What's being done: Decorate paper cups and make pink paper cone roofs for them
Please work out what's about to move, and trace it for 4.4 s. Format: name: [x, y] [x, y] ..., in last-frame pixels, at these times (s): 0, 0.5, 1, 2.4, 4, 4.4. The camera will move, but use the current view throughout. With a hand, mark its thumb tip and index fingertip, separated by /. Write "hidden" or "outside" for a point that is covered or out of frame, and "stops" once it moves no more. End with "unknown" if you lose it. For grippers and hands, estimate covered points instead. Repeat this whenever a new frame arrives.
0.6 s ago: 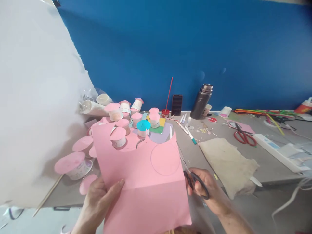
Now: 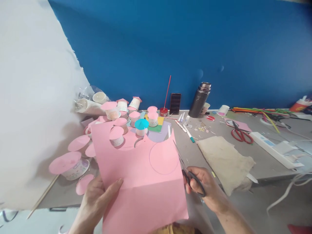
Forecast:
pink paper sheet: [141, 181] [140, 181] [136, 181] [131, 181] [126, 180] [126, 181]
black-handled scissors: [188, 174] [188, 175] [187, 177] [188, 181] [190, 185] [189, 187]
left hand: [123, 176]/[120, 179] [121, 177]/[119, 179] [119, 176]/[116, 181] [116, 172]/[117, 171] [111, 173]/[110, 173] [112, 171]/[113, 167]
right hand: [189, 181]/[184, 187] [189, 183]/[185, 188] [188, 185]/[186, 192] [191, 193]/[187, 198] [191, 198]/[189, 202] [189, 202]/[193, 204]

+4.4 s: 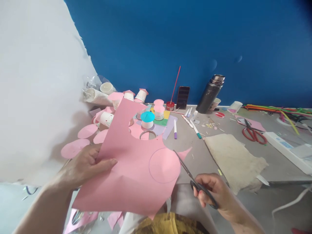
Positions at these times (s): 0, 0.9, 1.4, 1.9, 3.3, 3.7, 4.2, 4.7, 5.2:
pink paper sheet: [131, 170] [157, 139] [161, 154] [160, 147] [166, 150] [168, 150] [173, 150] [175, 150] [181, 152]
black-handled scissors: [195, 181] [195, 142] [196, 157] [197, 189] [191, 192] [191, 192] [193, 194] [194, 197] [195, 196]
left hand: [118, 159]/[118, 156] [145, 125]/[146, 124] [175, 170]/[173, 174] [175, 163]/[171, 171] [177, 171]/[174, 188] [177, 173]/[175, 190] [178, 174]/[173, 193] [178, 178]/[174, 191] [178, 180]/[172, 195]
right hand: [194, 196]/[197, 198] [182, 150]/[187, 150] [179, 166]/[184, 166] [204, 199]/[190, 202] [190, 203]/[185, 209] [190, 205]/[186, 211] [192, 208]/[187, 213] [193, 209]/[189, 216] [195, 212]/[191, 218]

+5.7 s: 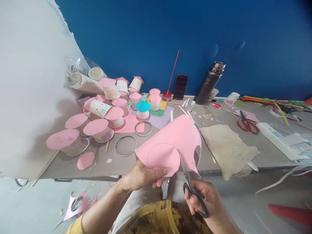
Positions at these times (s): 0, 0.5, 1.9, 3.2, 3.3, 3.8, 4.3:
pink paper sheet: [175, 142] [179, 144] [187, 150] [185, 148] [185, 148] [183, 151] [183, 155]
left hand: [171, 170]/[163, 182] [170, 175]/[158, 186] [161, 157]/[163, 163] [161, 155]/[161, 155] [160, 155]/[160, 156] [160, 158]/[161, 161] [160, 160]/[161, 161]
right hand: [189, 198]/[185, 203] [190, 200]/[185, 203] [191, 198]/[187, 203] [190, 202]/[189, 207] [190, 202]/[189, 208] [189, 204]/[189, 207] [190, 206]/[190, 209]

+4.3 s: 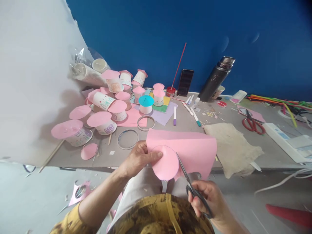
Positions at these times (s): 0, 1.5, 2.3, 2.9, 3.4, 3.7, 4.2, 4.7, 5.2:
pink paper sheet: [186, 151] [183, 156] [182, 160] [181, 159] [182, 161] stops
left hand: [163, 154]/[163, 155] [164, 161]/[157, 163] [165, 169]/[159, 168] [164, 171]/[160, 166] [166, 161]/[164, 153] [170, 163]/[165, 156] [165, 149]/[161, 161] stops
right hand: [191, 200]/[190, 203] [189, 204]/[189, 206] [187, 208]/[188, 209] [187, 208]/[188, 208] [184, 202]/[185, 204] [184, 199]/[183, 204] stops

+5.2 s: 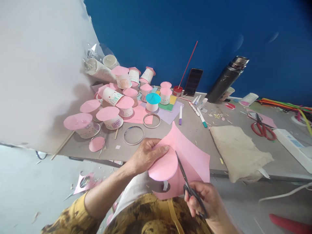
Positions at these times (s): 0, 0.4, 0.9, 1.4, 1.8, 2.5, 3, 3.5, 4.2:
pink paper sheet: [186, 161] [185, 162] [184, 162] [183, 163] [183, 166] [184, 168] [182, 170] [178, 176] [176, 178]
left hand: [170, 146]/[166, 156] [171, 148]/[163, 158] [170, 149]/[161, 158] [170, 150]/[166, 159] [171, 156]/[166, 161] [174, 158]/[171, 162] [173, 161]/[168, 165] [171, 164]/[168, 168] [171, 165]/[172, 168]
right hand: [188, 198]/[186, 203] [186, 197]/[185, 202] [185, 197]/[184, 202] [186, 198]/[182, 203] [185, 202]/[185, 205] [184, 200]/[184, 204] [184, 204]/[185, 205] [185, 206]/[186, 207] [187, 207]/[187, 210]

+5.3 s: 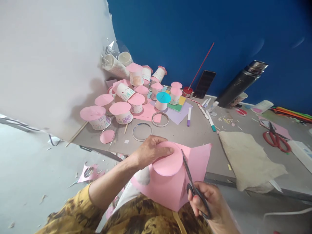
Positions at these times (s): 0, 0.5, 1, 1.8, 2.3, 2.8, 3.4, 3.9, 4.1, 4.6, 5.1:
pink paper sheet: [178, 179] [177, 176] [177, 174] [176, 173] [176, 176] [177, 175] [173, 178] [199, 191] [199, 192] [203, 111] [190, 177]
black-handled scissors: [193, 185] [193, 184] [193, 185] [192, 186] [192, 187] [192, 187] [196, 163] [207, 141] [210, 140] [227, 140] [222, 136]
pink paper circle: hidden hidden hidden hidden hidden hidden [161, 154] [171, 130] [176, 119] [189, 87] [188, 143]
left hand: [176, 152]/[166, 156] [177, 155]/[166, 156] [176, 156]/[165, 157] [175, 158]/[163, 159] [175, 161]/[165, 162] [175, 162]/[167, 163] [166, 146]/[164, 149] [195, 187]/[198, 192] [190, 192]/[194, 200] [191, 75]/[183, 81] [191, 141]/[189, 142]
right hand: [191, 199]/[188, 202] [192, 197]/[189, 202] [190, 200]/[190, 204] [189, 201]/[188, 205] [189, 200]/[189, 206] [190, 199]/[191, 205] [191, 168]/[196, 177] [210, 147]/[213, 146] [210, 145]/[214, 146] [224, 137]/[220, 140] [217, 139]/[218, 143]

